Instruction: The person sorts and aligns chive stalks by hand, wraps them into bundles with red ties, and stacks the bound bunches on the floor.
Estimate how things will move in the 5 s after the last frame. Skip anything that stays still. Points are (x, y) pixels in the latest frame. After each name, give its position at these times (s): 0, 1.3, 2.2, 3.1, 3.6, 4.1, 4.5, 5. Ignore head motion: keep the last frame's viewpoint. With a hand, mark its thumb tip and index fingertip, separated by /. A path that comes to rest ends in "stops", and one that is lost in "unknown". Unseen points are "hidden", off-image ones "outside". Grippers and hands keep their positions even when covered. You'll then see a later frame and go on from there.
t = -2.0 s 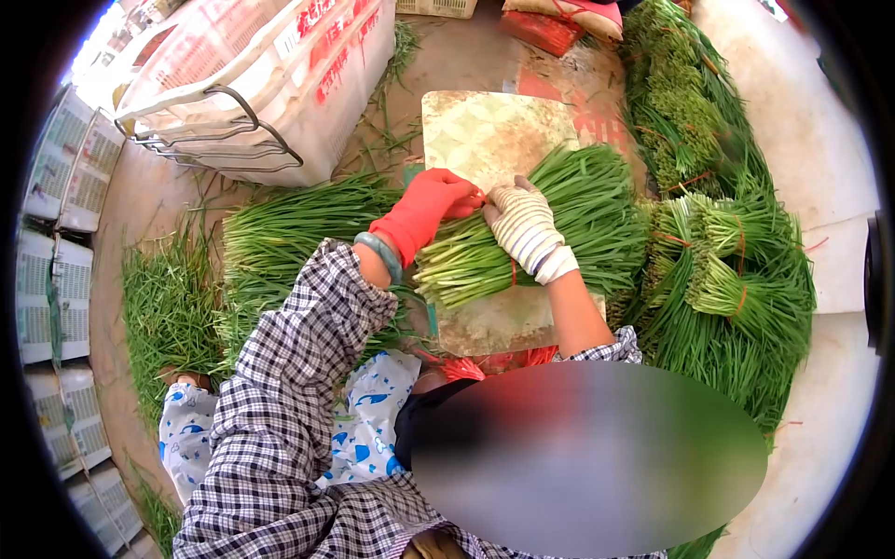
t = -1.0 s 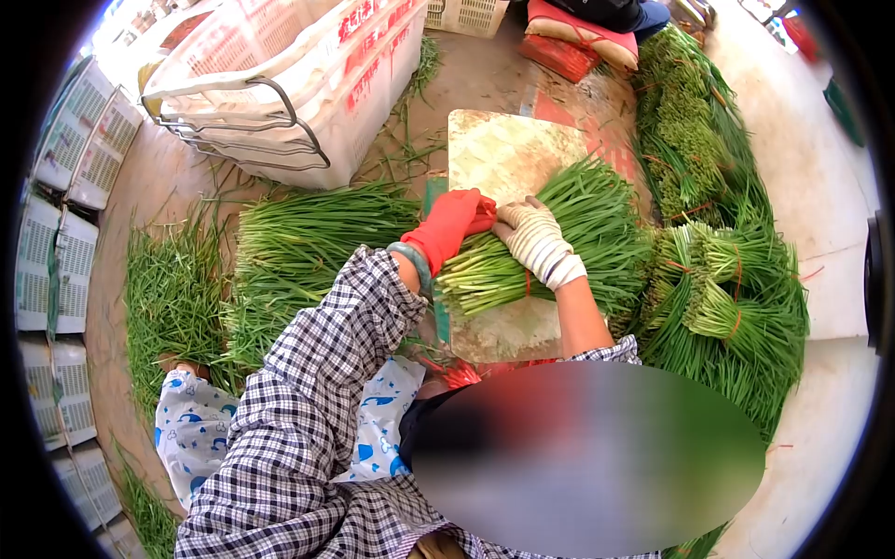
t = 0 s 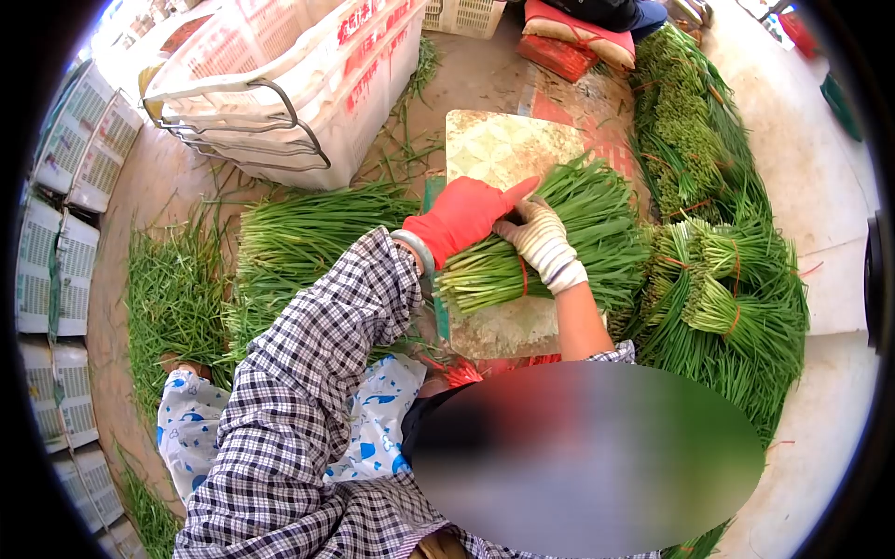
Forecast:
tied chive bundle: (552, 245) (610, 205) (623, 185) (563, 265) (558, 262) (568, 260) (728, 338) (721, 427)
left hand: (501, 206)/(533, 177) (527, 238)/(535, 210) (502, 210)/(511, 182) (542, 256)/(528, 213) (499, 283)/(521, 215) (535, 334)/(575, 249) (480, 302)/(517, 203) (293, 333)/(272, 287)
right hand: (500, 225)/(508, 216) (550, 279)/(571, 229) (491, 280)/(497, 257) (531, 264)/(521, 262) (488, 327)/(484, 329) (542, 285)/(540, 270) (767, 390)/(761, 338) (720, 408)/(744, 422)

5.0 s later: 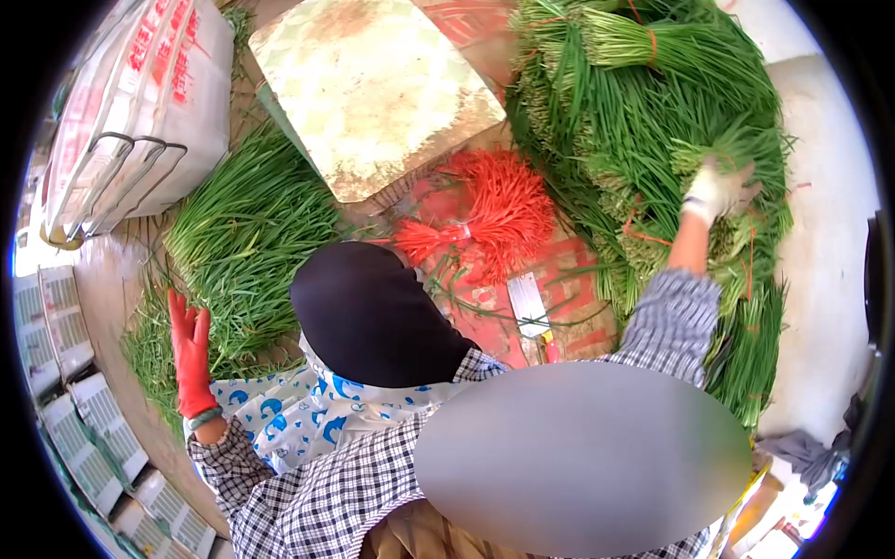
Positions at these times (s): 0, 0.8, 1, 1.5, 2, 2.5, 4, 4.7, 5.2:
tied chive bundle: (730, 179) (717, 166) (717, 166) (717, 166) (717, 166) hidden hidden hidden hidden
single red tie: hidden hidden (534, 196) (476, 157) (365, 191) (237, 247) stops
loose bunch of chives: hidden hidden hidden hidden hidden hidden (189, 191) (151, 392) (251, 383)
left hand: (200, 312)/(170, 290) (263, 351)/(232, 325) (265, 356)/(231, 330) (259, 384)/(225, 366) (257, 378)/(230, 358) (376, 373)/(378, 360) (200, 256)/(177, 245) (146, 409)/(134, 370) (243, 395)/(239, 358)
right hand: (714, 151)/(754, 163) (489, 176)/(487, 178) (511, 200)/(508, 200) (464, 165)/(466, 172) (365, 68)/(380, 58) (197, 198)/(163, 153) (205, 212)/(193, 185) (157, 394)/(117, 375) (243, 408)/(234, 362)

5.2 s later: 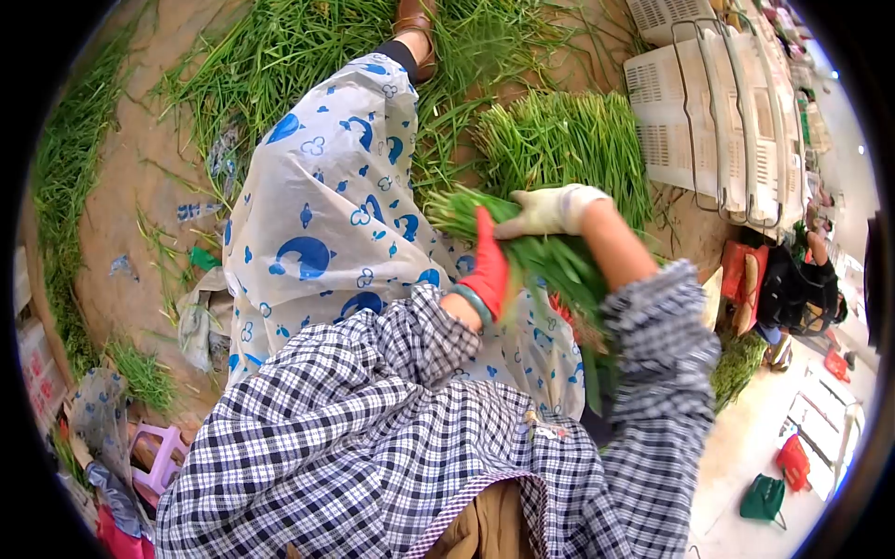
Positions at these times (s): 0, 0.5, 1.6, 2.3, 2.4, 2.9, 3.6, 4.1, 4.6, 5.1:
loose bunch of chives: (524, 249) (503, 249) (460, 257) (446, 240) (455, 247) (467, 259) (350, 203) (415, 234) (434, 246) (439, 248)
left hand: (483, 208)/(535, 216) (507, 253)/(524, 264) (423, 357)/(438, 310) (421, 331)/(424, 281) (429, 334)/(432, 287) (429, 334)/(429, 283) (376, 341)/(377, 290) (421, 355)/(425, 290) (421, 359)/(428, 305) (406, 334)/(410, 280)
right hand: (501, 238)/(522, 198) (508, 358)/(513, 294) (731, 267)/(719, 240) (680, 263)/(671, 254) (579, 237)/(576, 221) (525, 232)/(517, 215) (843, 219)/(836, 205) (553, 184)/(580, 158) (507, 204)/(520, 152) (507, 204)/(530, 191)

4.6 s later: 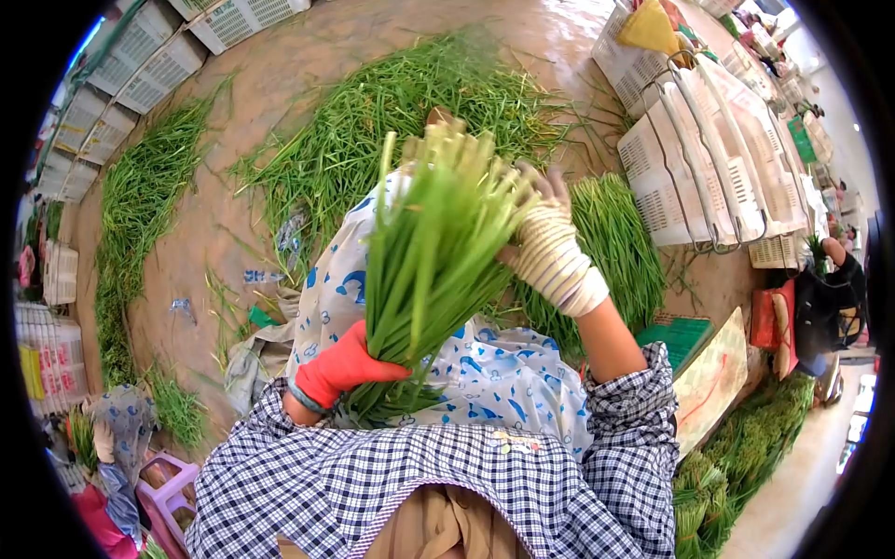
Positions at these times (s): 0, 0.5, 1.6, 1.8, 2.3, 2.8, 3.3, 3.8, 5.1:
loose bunch of chives: (427, 273) (430, 274) (402, 347) (407, 345) (427, 341) (420, 341) (421, 333) (422, 341) (439, 336)
left hand: (407, 378)/(420, 328) (397, 356)/(407, 307) (359, 355)/(401, 317) (364, 349)/(395, 316) (364, 359)/(396, 333) stops
right hand: (489, 246)/(494, 200) (483, 235)/(503, 227) (460, 306)/(474, 287) (464, 304)/(468, 265) (590, 217)/(570, 224) (469, 329)/(479, 273) (530, 235)/(514, 234) (466, 293)/(446, 253) (580, 174)/(584, 155)

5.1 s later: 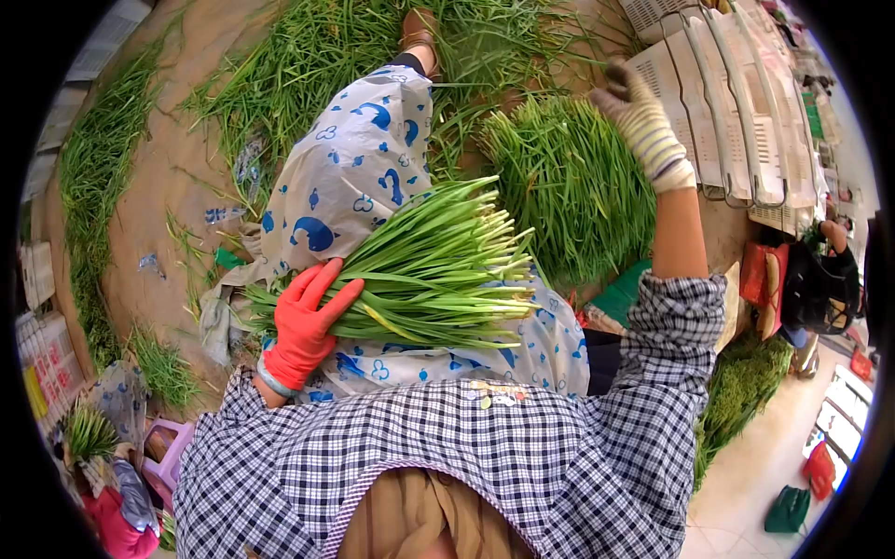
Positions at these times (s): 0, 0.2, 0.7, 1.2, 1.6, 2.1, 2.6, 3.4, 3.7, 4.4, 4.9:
loose bunch of chives: (413, 277) (410, 277) (399, 276) (406, 270) (406, 273) (396, 274) (378, 273) (404, 266) (409, 260) (414, 261) (414, 253)
left hand: (333, 312)/(360, 282) (331, 313)/(358, 281) (330, 313)/(359, 281) (332, 314)/(358, 279) (331, 314)/(359, 276) (330, 309)/(356, 272) (332, 308)/(359, 264) (337, 305)/(356, 256) (340, 302)/(349, 252) (347, 320)/(349, 258) (341, 310)/(341, 242)
right hand: (592, 92)/(598, 70) (523, 255)/(519, 252) (457, 251)/(485, 235) (692, 62)/(687, 44) (511, 243)/(507, 229) (492, 245)/(483, 230) (402, 301)/(403, 274) (513, 184)/(507, 171) (607, 156)/(606, 130) (513, 249)/(512, 210) (535, 214)/(534, 196)

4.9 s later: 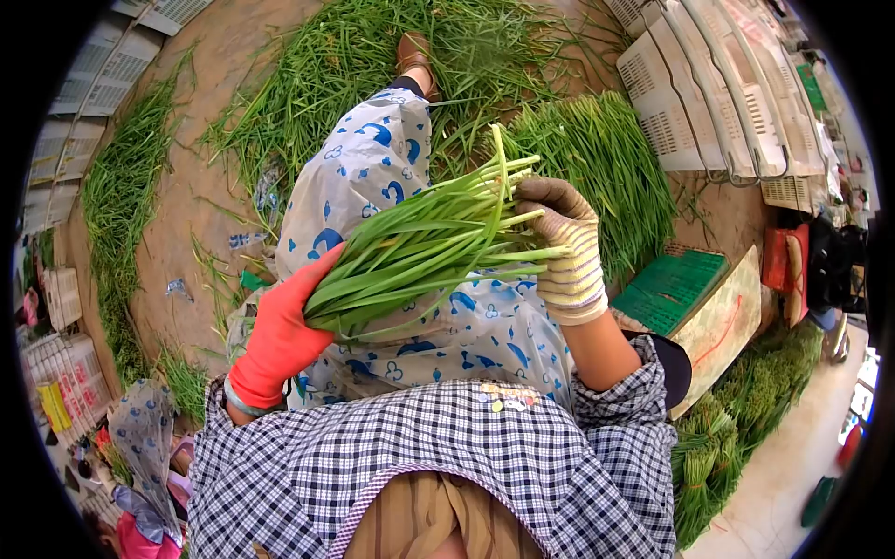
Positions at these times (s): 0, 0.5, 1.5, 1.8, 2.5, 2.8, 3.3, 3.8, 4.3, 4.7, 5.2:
loose bunch of chives: (413, 254) (395, 227) (365, 237) (363, 236) (366, 250) (383, 236) (392, 240) (399, 237) (378, 258) (372, 267) (337, 258)
left hand: (349, 313)/(345, 249) (340, 314)/(331, 251) (338, 322)/(340, 269) (343, 314)/(344, 268) (350, 323)/(343, 256) (343, 322)/(338, 256) (344, 322)/(345, 260) (349, 321)/(347, 265) (334, 341)/(335, 289) (334, 344)/(336, 288) (293, 353)/(302, 281)
right hand: (526, 206)/(524, 189) (599, 67)/(589, 60) (433, 200)/(456, 163) (413, 217)/(438, 174) (400, 279)/(399, 266) outside (432, 177)/(412, 162) (433, 108)/(455, 51) (401, 145)/(395, 136) (420, 217)/(395, 179) (576, 15)/(567, 7)

